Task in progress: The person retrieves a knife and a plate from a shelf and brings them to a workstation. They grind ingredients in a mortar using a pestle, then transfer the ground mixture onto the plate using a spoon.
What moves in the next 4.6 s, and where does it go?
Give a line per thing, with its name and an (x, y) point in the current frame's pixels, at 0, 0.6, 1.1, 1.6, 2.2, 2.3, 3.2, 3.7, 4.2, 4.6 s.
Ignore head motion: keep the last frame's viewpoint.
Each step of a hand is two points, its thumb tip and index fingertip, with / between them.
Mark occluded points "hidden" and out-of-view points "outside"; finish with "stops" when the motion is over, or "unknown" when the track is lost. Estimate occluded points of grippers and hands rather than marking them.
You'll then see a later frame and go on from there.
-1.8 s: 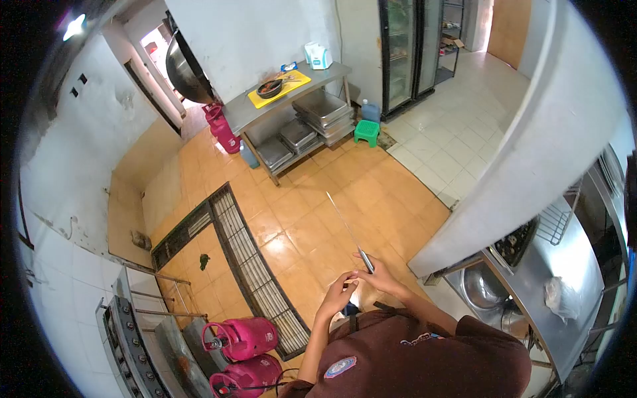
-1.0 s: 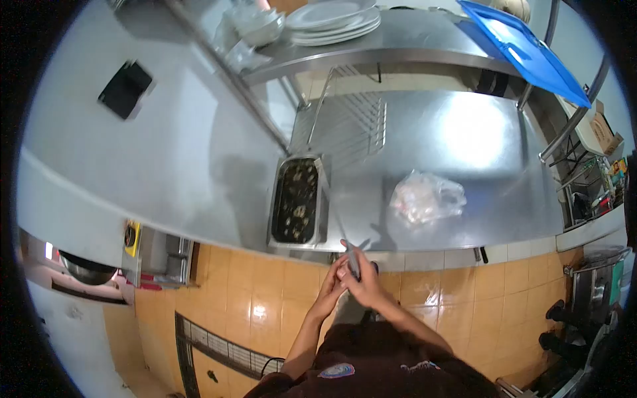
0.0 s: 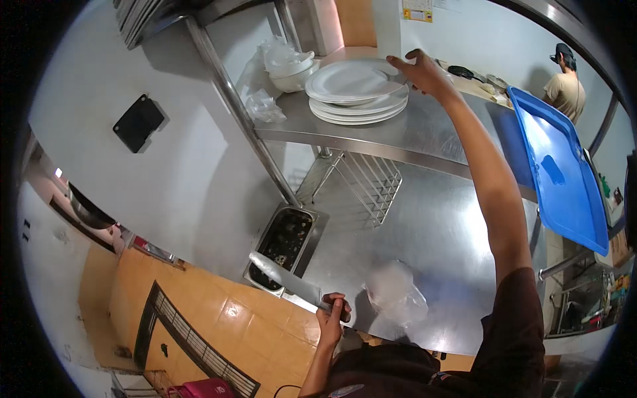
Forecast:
large steel kitchen knife: (297, 286) (298, 326) (310, 324) (274, 283) (270, 124) (277, 103) (298, 280) (232, 347) (187, 358) (168, 350)
white plate with thin rim lines: (356, 80) (365, 78) (377, 62) (400, 67) (445, 225) (442, 245) (400, 292) (344, 327) (249, 356) (220, 346)
left hand: (338, 298)/(342, 296) (339, 327)/(342, 325) (344, 327)/(346, 326) (325, 292)/(331, 295) (310, 165)/(315, 172) (315, 137)/(317, 144) (346, 303)/(349, 301) (287, 345)/(288, 343) (210, 367)/(211, 365) (186, 353)/(190, 353)
right hand: (392, 63)/(408, 61) (399, 66)/(397, 76) (419, 57)/(409, 61) (448, 71)/(435, 71) (503, 231)/(490, 212) (497, 252)/(487, 230) (439, 301)/(441, 279) (376, 332)/(375, 320) (260, 364)/(261, 351) (226, 343)/(229, 334)

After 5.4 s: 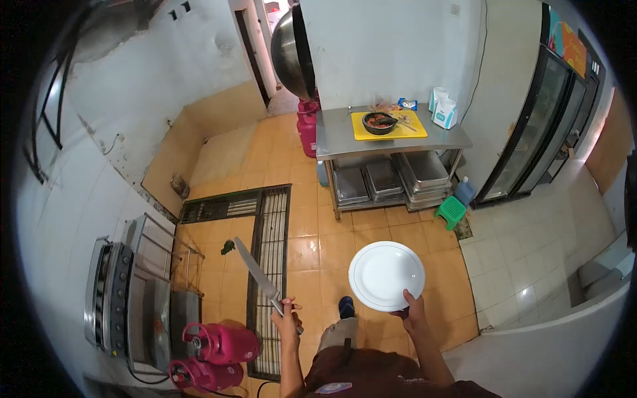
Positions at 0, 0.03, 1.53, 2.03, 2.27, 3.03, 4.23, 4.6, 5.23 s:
large steel kitchen knife: (266, 285) (267, 274) (346, 99) (398, 95) (400, 110) (396, 107) (325, 101) (306, 130) (307, 132)
white plate with thin rim lines: (386, 276) (385, 271) (435, 139) (438, 135) (441, 142) (435, 136) (366, 114) (337, 139) (336, 138)
left hand: (289, 299)/(294, 300) (289, 291)/(294, 292) (355, 112)/(356, 116) (407, 109)/(409, 112) (409, 122)/(407, 124) (405, 117)/(403, 119) (336, 112)/(337, 115) (318, 144)/(317, 145) (316, 147)/(315, 146)
right hand: (405, 291)/(405, 284) (403, 286)/(403, 281) (443, 144)/(441, 149) (450, 137)/(447, 144) (454, 143)/(452, 150) (448, 137)/(445, 142) (383, 110)/(382, 117) (351, 137)/(350, 145) (355, 137)/(357, 144)

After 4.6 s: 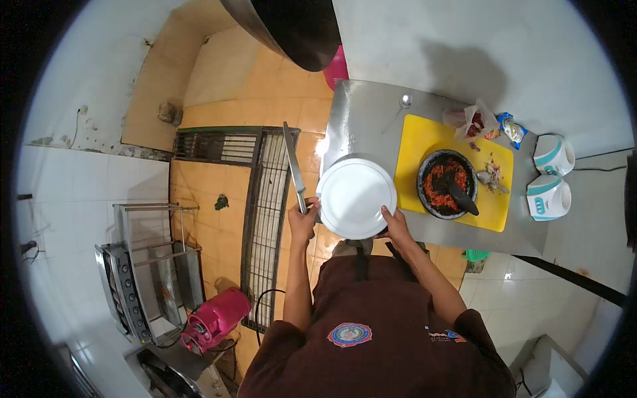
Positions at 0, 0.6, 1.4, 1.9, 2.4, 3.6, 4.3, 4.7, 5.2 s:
large steel kitchen knife: (297, 177) (302, 162) (540, 207) (520, 203) (514, 191) stops
dark stone pestle: (462, 198) (462, 198) (462, 198) (462, 198) (462, 198) (460, 196) (474, 193) stops
left hand: (318, 204)/(317, 201) (317, 191)/(316, 186) (508, 238)/(527, 204) (425, 186)/(401, 166) (422, 185)/(404, 174) (425, 160)/(416, 161) (426, 160)/(415, 163) (430, 161)/(413, 162) (429, 170)/(423, 169)
right hand: (382, 206)/(378, 208) (390, 211)/(390, 212) (521, 226)/(512, 216) (514, 228)/(519, 223) (510, 219)/(517, 210) (460, 208)/(469, 193) (481, 196)/(473, 194) stops

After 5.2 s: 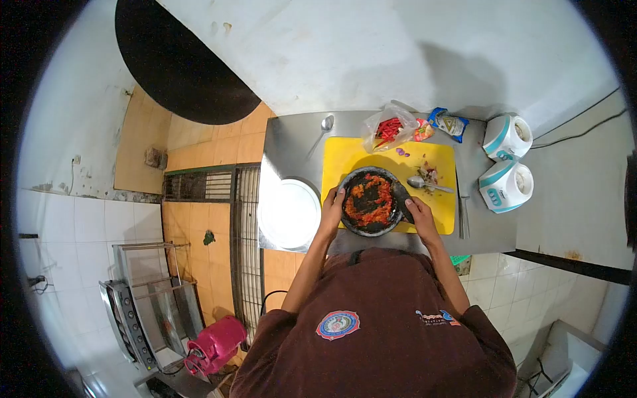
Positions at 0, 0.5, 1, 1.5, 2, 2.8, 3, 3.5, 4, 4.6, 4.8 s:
dark stone pestle: (403, 199) (406, 198) (398, 192) (389, 185) (382, 185) (367, 210) (379, 196) (375, 196) (372, 214) (378, 205) (374, 204)
left hand: (342, 188)/(344, 188) (344, 188)/(343, 192) (340, 188)/(342, 193) (341, 191)/(342, 194) (340, 192)/(343, 192) (340, 195)/(346, 194) (340, 201)/(343, 199) (341, 201)/(343, 197) stops
right hand: (407, 200)/(403, 204) (409, 201)/(408, 200) (392, 193)/(402, 188) (385, 189)/(393, 181) (381, 190)/(387, 181) (366, 215)/(371, 203) (376, 203)/(384, 191) (374, 209)/(382, 192) (371, 222)/(381, 209) (373, 212)/(384, 198) (371, 213)/(381, 200)

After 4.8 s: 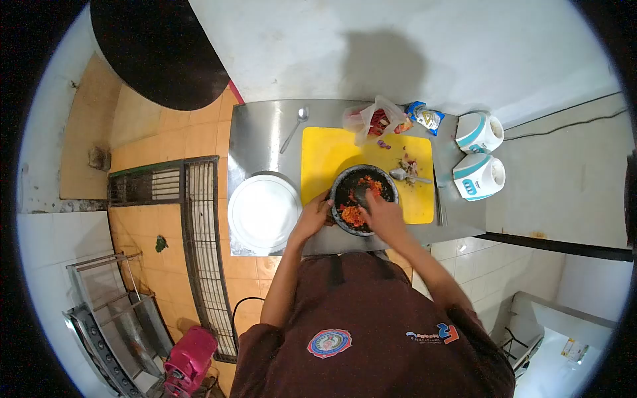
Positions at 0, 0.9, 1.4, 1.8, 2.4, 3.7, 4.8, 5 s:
dark stone pestle: (363, 198) (373, 191) (364, 214) (369, 219) (365, 192) (381, 203) (368, 192) (366, 191)
left hand: (331, 200)/(331, 191) (330, 200)/(329, 189) (331, 199)/(329, 187) (332, 201)/(332, 193) (331, 200)/(333, 188) (335, 183)/(334, 176) (415, 222)/(413, 205) (412, 219)/(408, 207)
right hand: (362, 208)/(370, 194) (369, 200)/(379, 189) (366, 226)/(370, 212) (369, 230)/(375, 213) (366, 197)/(370, 183) (380, 211)/(388, 195) (367, 213)/(365, 197) (368, 215)/(366, 200)

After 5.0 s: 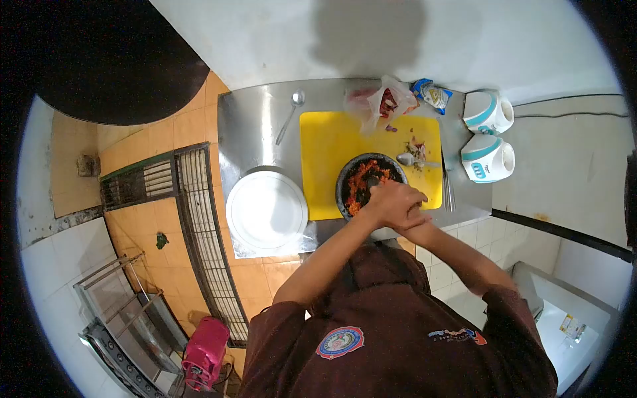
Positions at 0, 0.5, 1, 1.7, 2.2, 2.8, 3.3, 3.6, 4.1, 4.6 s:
dark stone pestle: (374, 183) (389, 176) (375, 190) (368, 189) (370, 180) (371, 184) (371, 192) (370, 200) (367, 191) (366, 203)
left hand: (427, 217)/(420, 201) (454, 193)/(441, 187) (446, 210)/(436, 202) (423, 195)/(417, 196) (425, 189)/(420, 185) (419, 187)/(418, 188) (421, 204)/(417, 197) (423, 179)/(423, 178) (415, 195)/(415, 195) (412, 206)/(412, 205)
right hand: (377, 208)/(374, 191) (397, 205)/(394, 188) (376, 205)/(374, 187) (374, 211)/(372, 193) (377, 202)/(374, 183) (381, 208)/(379, 190) (378, 216)/(373, 196) (390, 212)/(381, 194) (374, 217)/(370, 197) (372, 220)/(370, 202)

